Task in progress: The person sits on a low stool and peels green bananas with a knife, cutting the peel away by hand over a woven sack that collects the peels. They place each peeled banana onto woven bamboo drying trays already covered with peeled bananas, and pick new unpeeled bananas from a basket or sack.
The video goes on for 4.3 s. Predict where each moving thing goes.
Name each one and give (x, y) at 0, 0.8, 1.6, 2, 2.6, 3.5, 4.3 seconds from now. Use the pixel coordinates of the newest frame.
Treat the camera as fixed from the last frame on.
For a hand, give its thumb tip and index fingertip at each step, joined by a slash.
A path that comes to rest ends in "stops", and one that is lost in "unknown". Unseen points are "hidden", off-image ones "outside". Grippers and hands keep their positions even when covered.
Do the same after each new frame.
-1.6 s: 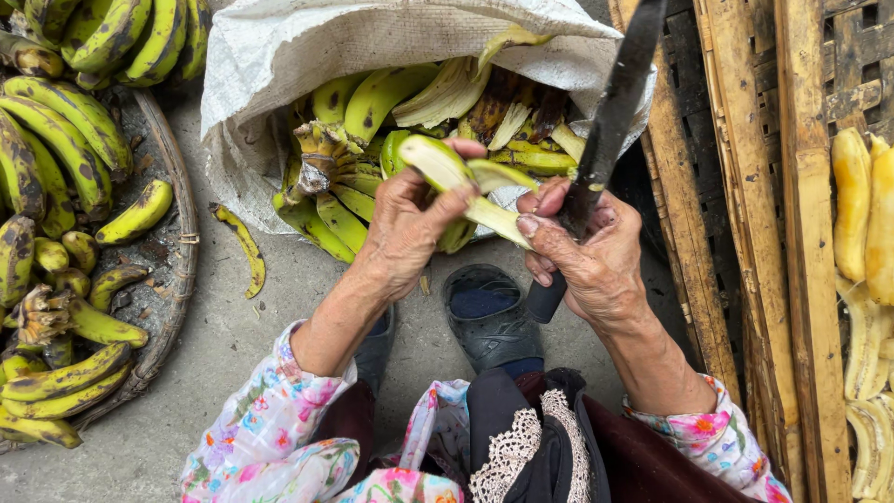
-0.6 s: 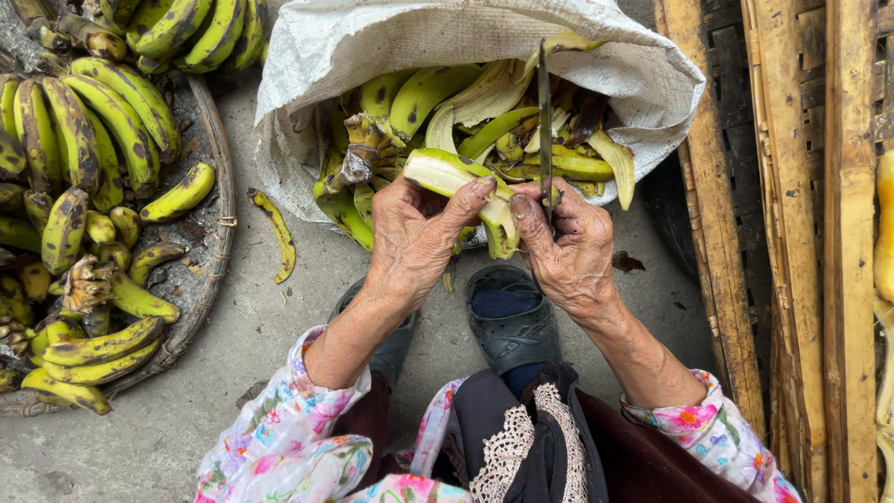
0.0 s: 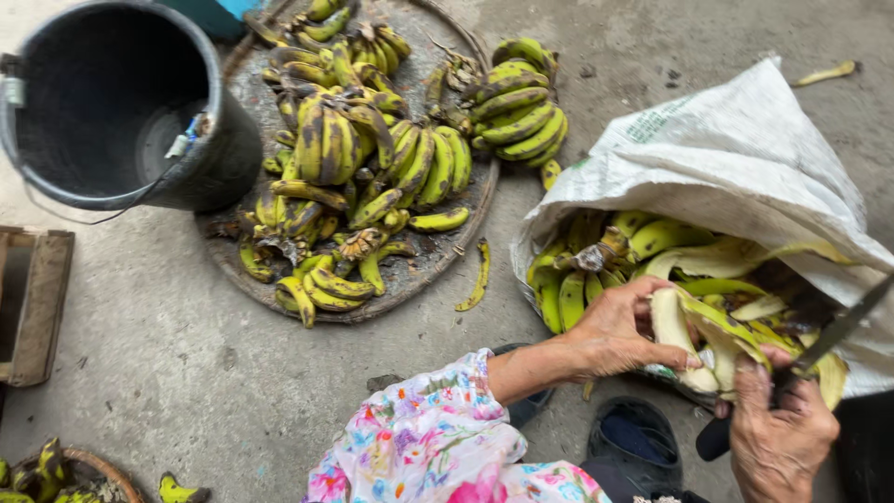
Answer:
dark-bladed knife: (807, 358) outside (627, 383) (619, 379) (612, 365) (707, 401) hidden
green banana: (684, 335) (627, 337) (603, 294) (608, 306) (629, 361) (637, 398) hidden
splayed banana peel: (740, 342) (792, 337) (673, 296) stops
bunch of green bananas: (580, 277) (580, 277) (580, 277) (580, 277) (580, 277) (580, 277) (595, 323)
left hand: (692, 360)/(686, 298) (649, 335)/(668, 284) (565, 235)/(605, 244) (575, 245)/(606, 257) (609, 289)/(635, 313) (657, 376)/(668, 353) (633, 309)/(658, 276)
right hand: (737, 363)/(746, 354) (778, 359)/(795, 347) (658, 436)/(647, 397) (650, 430)/(645, 394) (640, 414)/(651, 386) (692, 435)/(748, 409) outside

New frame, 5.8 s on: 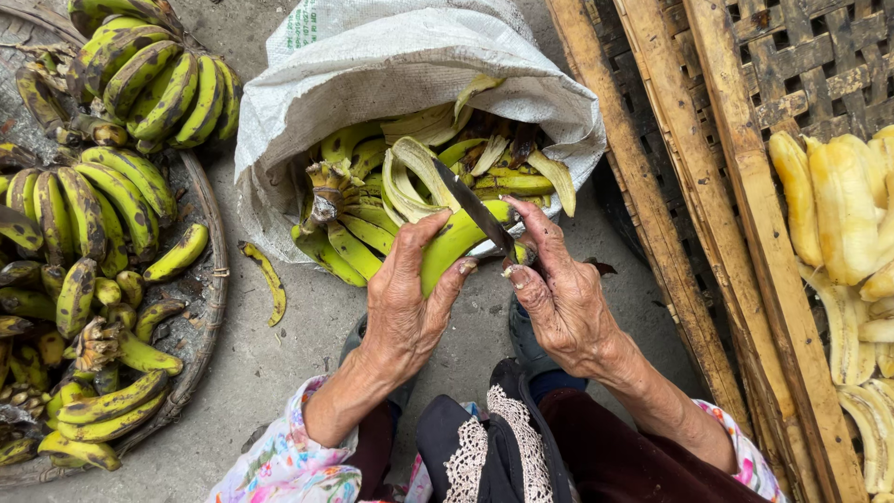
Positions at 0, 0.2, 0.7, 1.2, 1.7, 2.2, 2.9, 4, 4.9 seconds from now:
dark-bladed knife: (489, 224) (482, 219) (502, 227) (581, 195) (478, 209) (506, 229) hidden (429, 275) (470, 238)
green banana: (455, 238) (452, 241) (456, 251) (292, 192) (453, 235) (466, 235) (390, 220) (428, 251) (456, 264)
green banana peel: hidden hidden hidden hidden hidden (489, 227) (468, 184) stops
left hand: (463, 264)/(441, 215) (463, 265)/(438, 216) (489, 276)/(459, 227) (270, 189)/(299, 158) (435, 228)/(452, 217) (481, 258)/(463, 214) (331, 184)/(363, 167) (382, 200)/(411, 203) (460, 240)/(453, 215)
right hand: (512, 271)/(521, 199) (505, 261)/(511, 201) (524, 254)/(495, 231) (575, 241)/(560, 206) (483, 249)/(480, 236) (491, 252)/(501, 235) (522, 239)/(508, 193) (479, 304)/(474, 274) (505, 280)/(504, 246)

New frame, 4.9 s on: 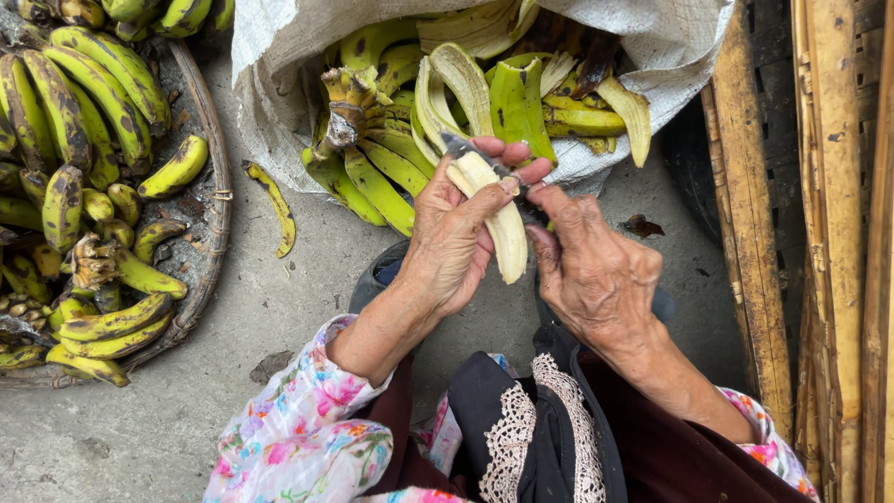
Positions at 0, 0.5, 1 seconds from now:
dark-bladed knife: (510, 182) (795, 261) (864, 441)
green banana: (493, 212) (722, 295) hidden
left hand: (501, 185)/(496, 152) (507, 166)/(480, 89) (374, 97)/(334, 85)
right hand: (544, 233)/(550, 195) (707, 302)/(739, 257) (797, 339)/(846, 316)

